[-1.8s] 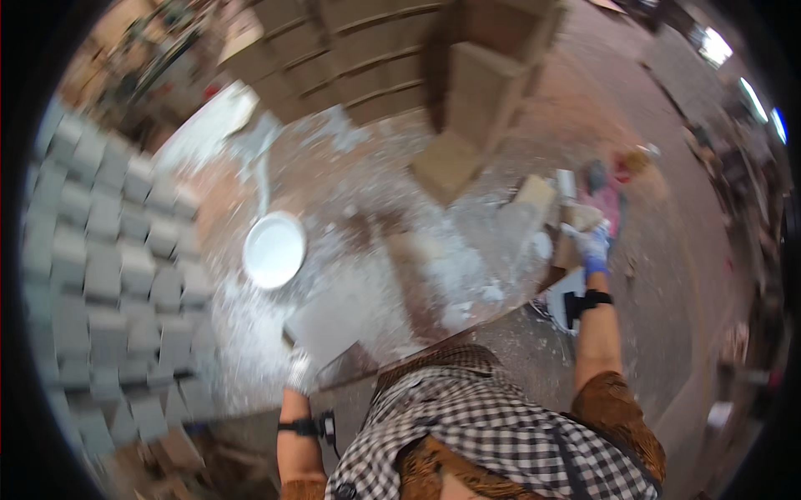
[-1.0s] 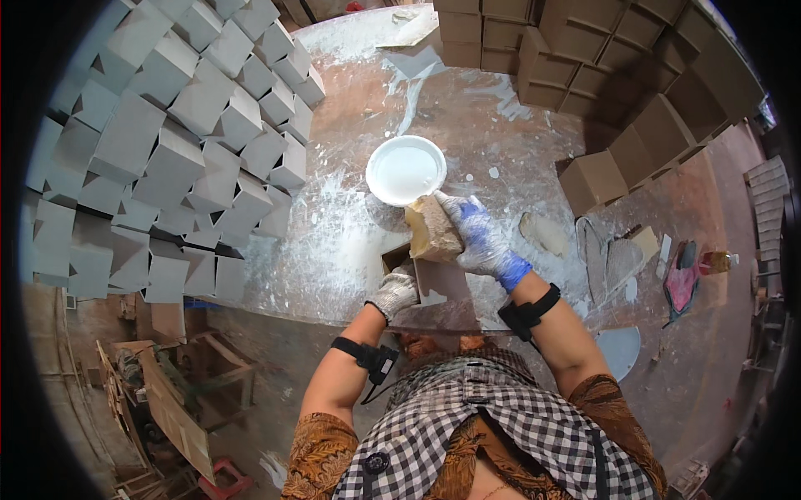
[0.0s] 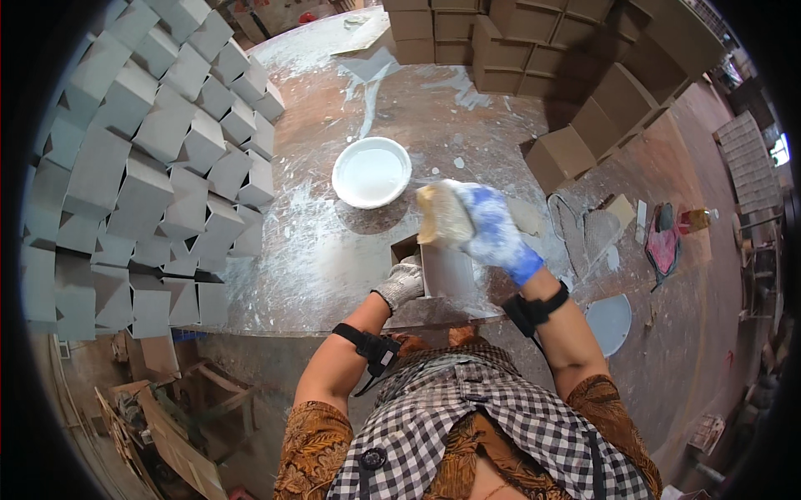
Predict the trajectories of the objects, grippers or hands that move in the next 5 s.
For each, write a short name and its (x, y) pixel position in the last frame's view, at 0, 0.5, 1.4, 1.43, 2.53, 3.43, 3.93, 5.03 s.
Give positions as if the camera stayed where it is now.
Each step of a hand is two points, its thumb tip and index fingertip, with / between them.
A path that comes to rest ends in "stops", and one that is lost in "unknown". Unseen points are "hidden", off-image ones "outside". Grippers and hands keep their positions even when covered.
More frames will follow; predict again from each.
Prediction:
white-coated open box: (436, 265) (430, 264) (434, 265) (436, 265) (449, 264) (452, 264) (461, 264) (448, 259)
yellow sponge block: (443, 216) (451, 265) (456, 319) (462, 335) (464, 312) (488, 313) (490, 332) (467, 259)
left hand: (441, 280)/(433, 270) (439, 290)/(433, 276) (438, 280)/(437, 269) (438, 280)/(439, 268) (456, 292)/(466, 279) (462, 285)/(453, 271) (467, 279)/(462, 268) (464, 283)/(468, 276)
right hand: (446, 233)/(447, 187) (453, 265)/(444, 238) (464, 319)/(449, 299) (474, 316)/(462, 291) (469, 315)/(464, 286) (484, 312)/(482, 281) (497, 330)/(493, 301) (479, 254)/(467, 229)

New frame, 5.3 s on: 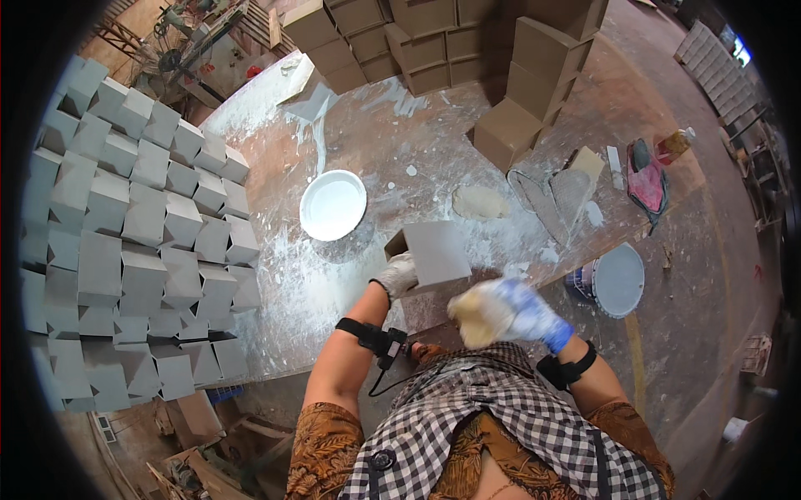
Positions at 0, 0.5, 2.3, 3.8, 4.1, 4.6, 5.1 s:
white-coated open box: (429, 254) (377, 282) (250, 299) hidden hidden hidden hidden
yellow sponge block: (479, 315) (500, 251) (444, 245) (626, 195) (644, 180) (621, 191) (621, 191)
paint-soaked rag: (478, 201) (478, 201) (478, 201) (478, 201) (478, 201) (478, 201) (495, 218)
left hand: (429, 273)/(432, 266) (364, 257)/(379, 256) (258, 309)/(256, 305) (197, 240)/(192, 218) (454, 230)/(447, 218) (489, 151)/(479, 133) (498, 146)/(498, 142)
right hand: (488, 318)/(484, 283) (499, 262)/(506, 221) (440, 245)/(434, 214) (617, 211)/(657, 188) (633, 198)/(668, 177) (582, 211)/(601, 188) (472, 222)/(472, 199)

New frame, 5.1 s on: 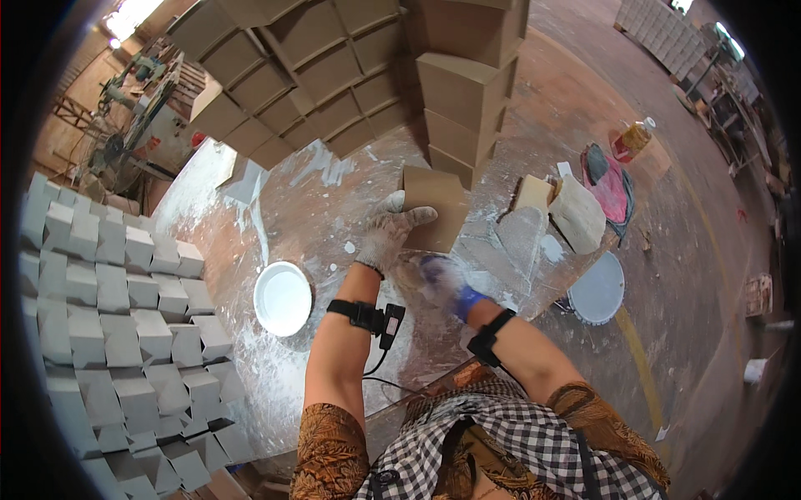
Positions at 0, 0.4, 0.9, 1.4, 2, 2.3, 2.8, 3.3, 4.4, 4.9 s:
brown open box: (432, 210) (344, 338) (328, 379) (314, 380) (309, 377) (310, 382) (305, 381) (309, 378) (326, 386) (313, 386)
paint-soaked rag: (441, 291) (455, 307) (351, 345) (319, 371) (304, 353) (291, 365) (299, 358) (297, 397) (319, 405) (315, 404)
left hand: (427, 215)/(428, 206) (319, 349)/(322, 329) (313, 395)/(314, 377) (295, 392)/(303, 378) (283, 378)/(299, 367) (282, 378)/(298, 368) (281, 375)/(297, 367) (283, 373)/(295, 369) (297, 399)/(313, 385) (297, 415)/(312, 385)
right hand: (421, 289)/(417, 264) (456, 316)/(458, 284) (351, 347)/(357, 326) (321, 374)/(319, 356) (300, 349)/(302, 337) (297, 372)/(289, 351) (307, 362)/(303, 338) (310, 398)/(293, 394) (338, 406)/(316, 402) (332, 401)/(311, 398)

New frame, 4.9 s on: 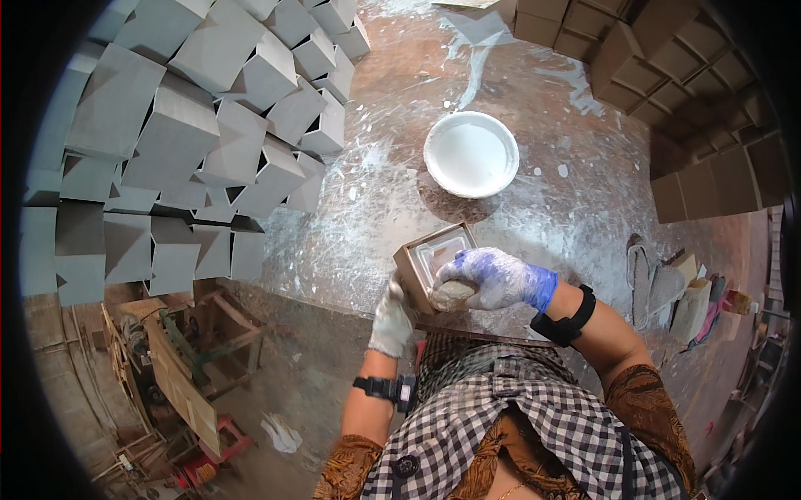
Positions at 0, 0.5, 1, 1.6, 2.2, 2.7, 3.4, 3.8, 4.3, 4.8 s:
paint-soaked rag: (451, 294) (441, 276) (485, 315) (444, 245) (465, 275) (489, 275) (507, 302) (508, 264) (507, 281) (480, 228)
left hand: (394, 286)/(419, 260) (400, 289)/(409, 269) (393, 276)/(411, 265) (384, 255)/(410, 248) (388, 245)/(411, 245) (391, 238)/(415, 243) (390, 243)/(413, 244) (396, 257)/(420, 248) stops
right hand: (465, 302)/(441, 282) (456, 291)/(428, 266) (495, 318)/(471, 309) (442, 257)/(442, 237) (474, 279)/(461, 273) (502, 281)/(484, 271) (515, 315)/(500, 282) (507, 274)/(514, 250) (506, 298)/(512, 271) (472, 215)/(469, 209)

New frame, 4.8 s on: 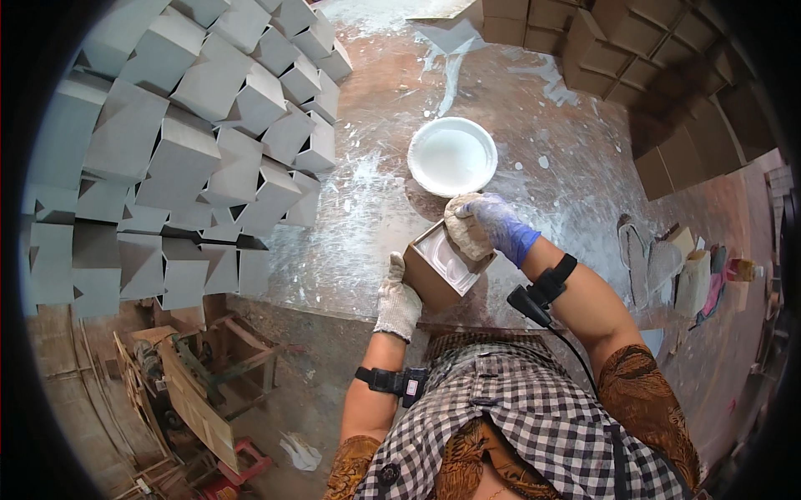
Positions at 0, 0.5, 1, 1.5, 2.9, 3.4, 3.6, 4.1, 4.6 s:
brown open box: (446, 264) (443, 263) (446, 261) (463, 275) (454, 262) (500, 255) stops
paint-soaked rag: (467, 225) (460, 250) (485, 276) (532, 245) (482, 177) (543, 262) (528, 266) (536, 264) (524, 221)
left hand: (391, 255)/(416, 252) (396, 252)/(416, 251) (398, 248)/(419, 248) (456, 267)/(454, 260) (447, 285)/(449, 274) (502, 272)/(497, 260) (497, 276)/(493, 266) (495, 276)/(494, 266) (497, 272)/(501, 259)
right hand: (458, 213)/(455, 209) (475, 252)/(457, 228) (499, 278)/(478, 257) (534, 239)/(529, 223) (482, 186)/(484, 172) (549, 274)/(553, 245) (538, 265)/(536, 246) (542, 272)/(542, 246) (525, 239)/(523, 213)

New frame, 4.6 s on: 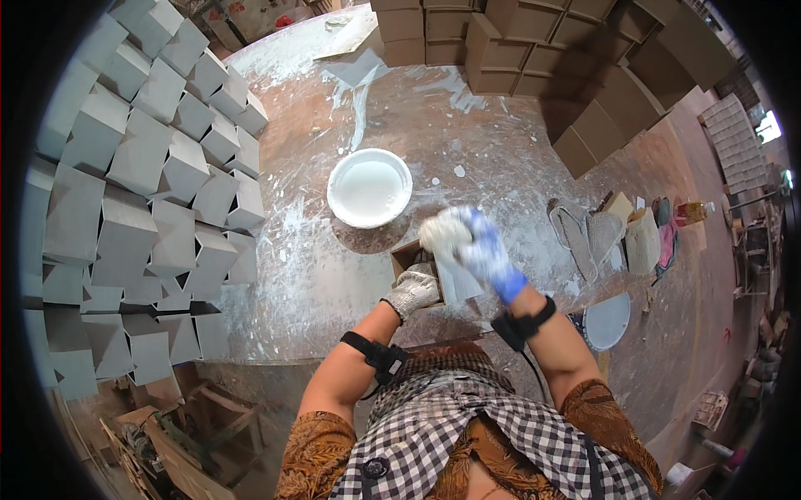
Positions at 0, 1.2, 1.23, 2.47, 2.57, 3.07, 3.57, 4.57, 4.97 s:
brown open box: (438, 271) (441, 290) (439, 279) (445, 270) stops
paint-soaked rag: (443, 234) (466, 264) (466, 256) (464, 309) (461, 269) (491, 299) (488, 323) (483, 298) (475, 256)
left hand: (438, 287)/(440, 273) (436, 295)/(441, 284) (435, 294)/(438, 282) (448, 299)/(445, 291) (452, 295)/(454, 279) (454, 299)/(450, 286) stops
right hand: (448, 250)/(441, 226) (484, 281)/(479, 264) (480, 270)/(476, 252) (469, 319)/(464, 304) (465, 284)/(461, 266) (495, 311)/(496, 293) (492, 335)/(491, 321) (482, 311)/(483, 301) (476, 262)/(472, 251)

